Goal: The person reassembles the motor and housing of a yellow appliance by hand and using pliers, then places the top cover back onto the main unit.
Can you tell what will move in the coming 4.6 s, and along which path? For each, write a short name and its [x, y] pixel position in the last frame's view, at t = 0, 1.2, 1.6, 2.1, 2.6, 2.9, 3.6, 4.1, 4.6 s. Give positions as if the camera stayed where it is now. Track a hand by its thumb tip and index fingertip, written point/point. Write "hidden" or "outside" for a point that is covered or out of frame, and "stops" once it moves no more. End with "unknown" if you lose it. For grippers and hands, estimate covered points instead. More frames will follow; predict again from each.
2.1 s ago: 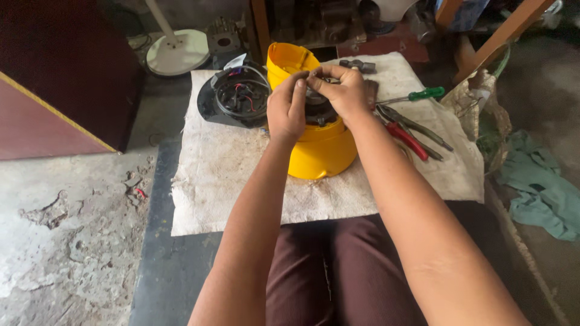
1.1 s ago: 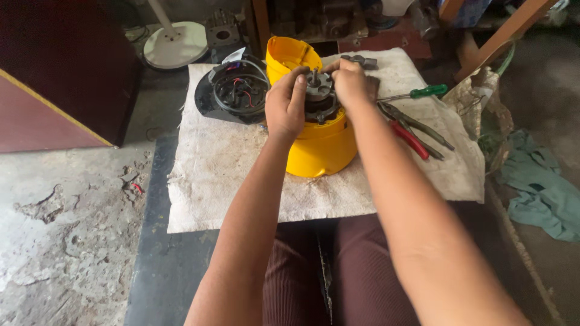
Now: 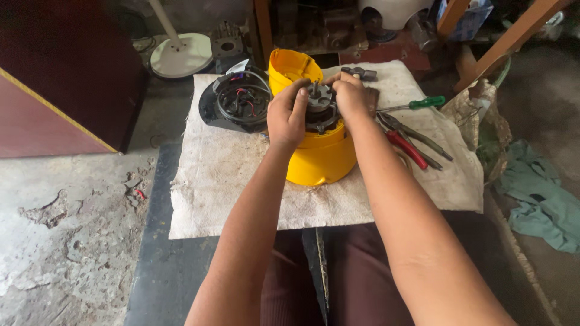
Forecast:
left hand: [304, 89]/[306, 80] [305, 91]/[307, 80] [306, 91]/[308, 86] [305, 92]/[305, 89] [304, 90]/[305, 88] [304, 89]/[303, 84] [305, 90]/[306, 87] [305, 90]/[307, 87] [290, 68]/[278, 54]
right hand: [337, 87]/[326, 86] [330, 77]/[327, 85] [330, 76]/[326, 84] [330, 77]/[327, 85] [330, 77]/[327, 85] [334, 74]/[325, 83] [329, 91]/[325, 84] [329, 92]/[327, 85] [335, 75]/[331, 87]

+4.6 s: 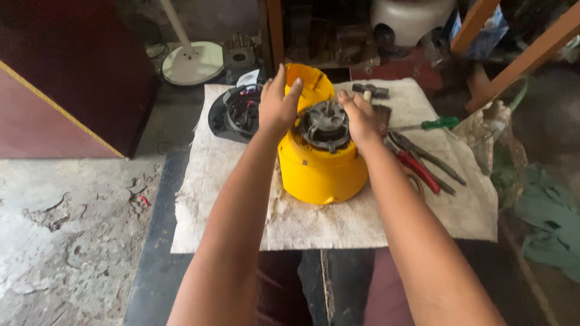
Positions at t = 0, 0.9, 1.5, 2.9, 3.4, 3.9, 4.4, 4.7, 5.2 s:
yellow plastic top cover: [307, 84] [310, 39] [341, 79] [329, 114] [326, 112] [329, 101] [330, 93] [332, 93] [331, 99]
left hand: [300, 85]/[288, 71] [291, 42]/[282, 37] [286, 69]/[292, 65] [300, 110]/[298, 98] [327, 136]/[303, 86] [327, 133]/[300, 85] [327, 130]/[298, 85] [315, 118]/[295, 86] [314, 119]/[294, 89]
right hand: [345, 94]/[341, 105] [340, 98]/[338, 107] [353, 126]/[384, 61] [339, 132]/[354, 79] [341, 130]/[353, 77] [345, 126]/[355, 76] [344, 125]/[354, 77] [347, 124]/[355, 77] [350, 125]/[354, 80]

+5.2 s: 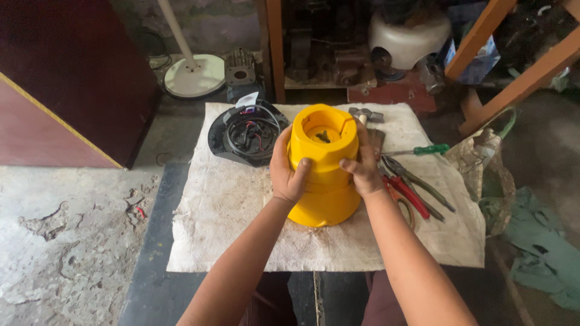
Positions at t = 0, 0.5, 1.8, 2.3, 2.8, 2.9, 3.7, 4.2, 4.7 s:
left hand: [308, 158]/[290, 127] [306, 157]/[291, 128] [321, 169]/[309, 118] [324, 169]/[307, 121] [331, 175]/[302, 121] [331, 175]/[302, 122] [323, 176]/[300, 124] stops
right hand: [342, 164]/[347, 119] [347, 160]/[345, 124] [332, 162]/[332, 118] [317, 154]/[343, 107] [321, 157]/[340, 112] [322, 157]/[340, 112] [318, 156]/[343, 114] [324, 140]/[325, 130] [321, 143]/[324, 133]

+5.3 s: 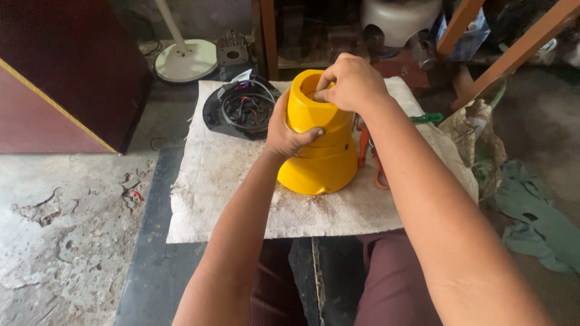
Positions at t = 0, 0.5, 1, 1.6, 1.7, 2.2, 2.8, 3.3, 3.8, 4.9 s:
yellow plastic top cover: [319, 110] [319, 109] [318, 109] [320, 108] [319, 107] [318, 109] [319, 107] [320, 112] [332, 128] [320, 112]
left hand: [321, 132]/[298, 87] [321, 132]/[298, 87] [319, 132]/[296, 86] [321, 131]/[297, 86] [320, 131]/[297, 86] [319, 132]/[297, 87] [320, 131]/[297, 87] [323, 138]/[295, 89] [335, 163]/[304, 100] [323, 134]/[297, 89]
right hand: [318, 100]/[323, 91] [317, 100]/[322, 91] [319, 93]/[331, 81] [321, 95]/[330, 83] [322, 95]/[332, 81] [321, 92]/[327, 84] [335, 89]/[333, 66] [343, 99]/[334, 81] [359, 128]/[352, 87] [342, 95]/[333, 80]

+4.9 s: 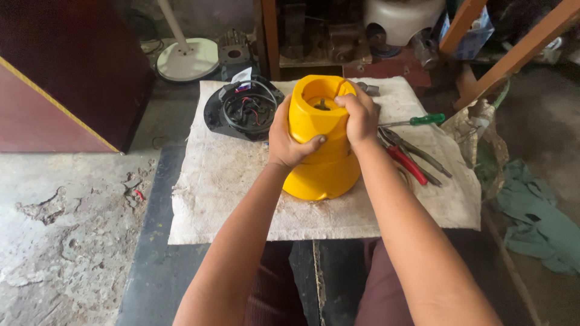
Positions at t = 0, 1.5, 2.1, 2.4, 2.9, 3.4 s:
yellow plastic top cover: [321, 115] [335, 136] [336, 137] [337, 137] [338, 135] [348, 127]
yellow appliance base with motor: [321, 176] [328, 187] [329, 189] [330, 189] [331, 189] [332, 183]
left hand: [324, 138]/[298, 93] [339, 169]/[306, 108] [339, 170]/[306, 109] [340, 170]/[305, 109] [342, 170]/[307, 108] [345, 162]/[324, 95]
right hand: [344, 98]/[334, 83] [363, 135]/[359, 95] [362, 136]/[359, 96] [363, 135]/[357, 95] [365, 135]/[359, 93] [374, 128]/[376, 90]

